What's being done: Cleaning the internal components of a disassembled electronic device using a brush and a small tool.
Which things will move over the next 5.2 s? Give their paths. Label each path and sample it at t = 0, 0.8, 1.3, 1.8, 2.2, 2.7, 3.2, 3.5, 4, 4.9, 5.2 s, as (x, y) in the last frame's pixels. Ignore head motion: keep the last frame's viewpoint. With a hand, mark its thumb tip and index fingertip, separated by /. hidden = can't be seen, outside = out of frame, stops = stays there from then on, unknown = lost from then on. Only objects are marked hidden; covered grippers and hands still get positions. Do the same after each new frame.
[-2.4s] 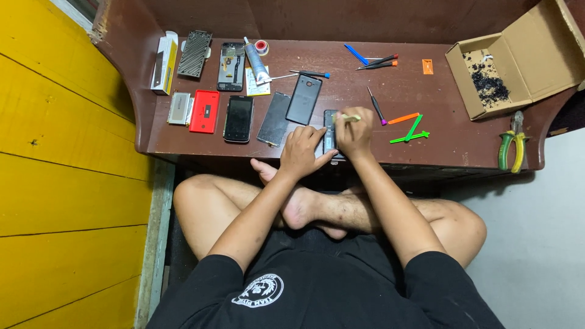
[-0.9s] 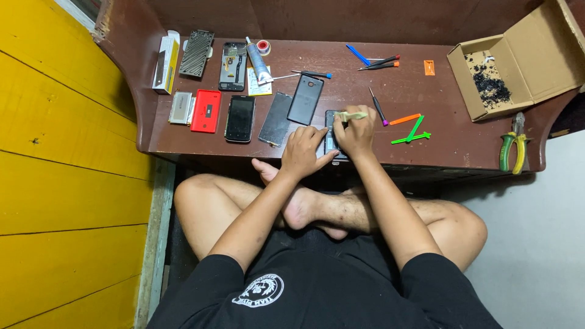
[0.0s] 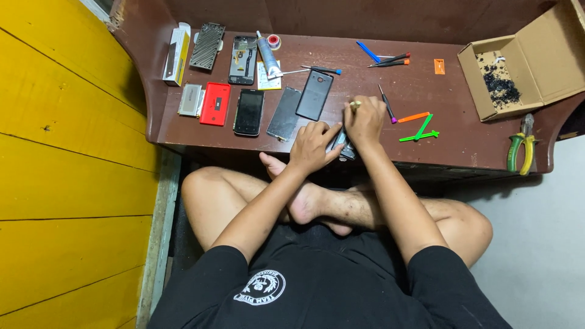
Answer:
pale green brush: (355, 105) (358, 113) (369, 113) (375, 108) (369, 114) (371, 110) (366, 112) (367, 110) (366, 110) (362, 116) (362, 116)
black phone with exposed back: (343, 140) (343, 137) (346, 130) (349, 129) (346, 129) (348, 127) (345, 127) stops
right hand: (344, 105)/(349, 105) (345, 108)/(352, 110) (352, 105)/(356, 107) (358, 102)/(359, 105) (353, 105)/(356, 107) (357, 102)/(360, 105) (351, 105)/(356, 108) (353, 105)/(357, 108) (354, 105)/(357, 108) (347, 108)/(350, 112) (349, 108)/(352, 111)

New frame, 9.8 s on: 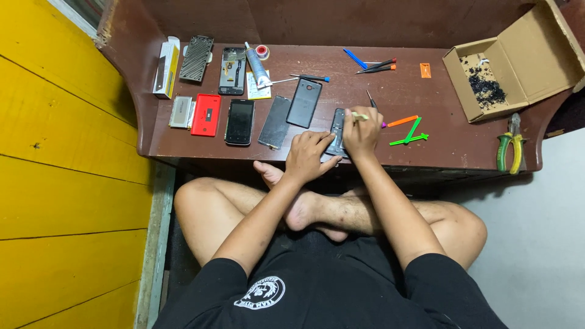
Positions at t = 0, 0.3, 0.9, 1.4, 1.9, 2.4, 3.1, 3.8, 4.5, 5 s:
pale green brush: (359, 116) (356, 116) (352, 119) (360, 119) (352, 120) (350, 122) (358, 130) (352, 130) stops
right hand: (344, 111)/(347, 113) (342, 111)/(346, 114) (339, 114)/(342, 117) (344, 112)/(346, 114) (339, 117)/(341, 116) (332, 120)/(337, 120) (344, 116)/(343, 112) (340, 115)/(338, 114) (340, 120)/(338, 119) (340, 118)/(340, 118)

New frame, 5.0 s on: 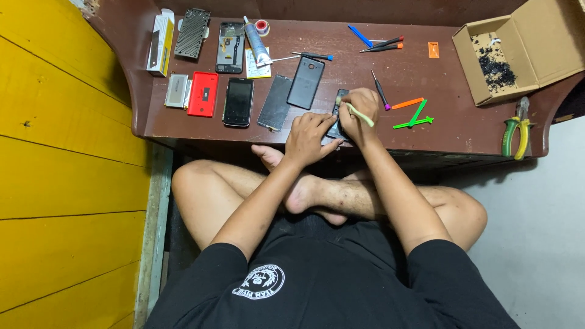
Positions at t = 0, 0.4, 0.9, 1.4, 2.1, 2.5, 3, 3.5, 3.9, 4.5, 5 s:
pale green brush: (356, 111) (360, 110) (352, 109) (354, 110) (364, 104) (362, 111) (357, 120) (392, 109) (427, 104) (411, 104) (411, 104)
orange plastic pry tool: (408, 102) (408, 102) (408, 102) (408, 102) (408, 102) (408, 102) (408, 102) (408, 102) (408, 102) (395, 105) (358, 111)
right hand: (343, 100)/(343, 100) (343, 99)/(345, 99) (342, 98)/(343, 97) (345, 96)/(345, 96) (354, 93)/(352, 94) (356, 97)/(355, 97) (348, 107)/(347, 105) (369, 112)/(372, 104) (414, 115)/(428, 103) (401, 103)/(401, 100) (362, 111)/(362, 111)

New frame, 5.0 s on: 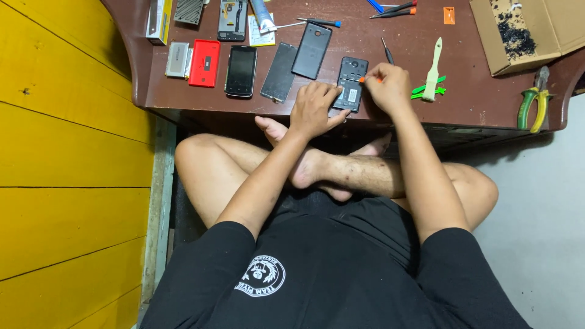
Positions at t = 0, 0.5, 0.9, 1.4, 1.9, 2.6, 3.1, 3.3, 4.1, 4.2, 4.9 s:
orange plastic pry tool: (367, 80) (357, 82) (351, 81) (350, 81) (369, 60) (351, 81) (350, 72) stops
right hand: (372, 79)/(371, 79) (364, 79)/(366, 83) (359, 79)/(363, 79) (359, 79)/(361, 80) (360, 73)/(369, 47) (351, 79)/(353, 80) (353, 74)/(355, 75) (354, 76)/(356, 77) (361, 72)/(361, 76) (360, 72)/(361, 76) (355, 81)/(353, 77)

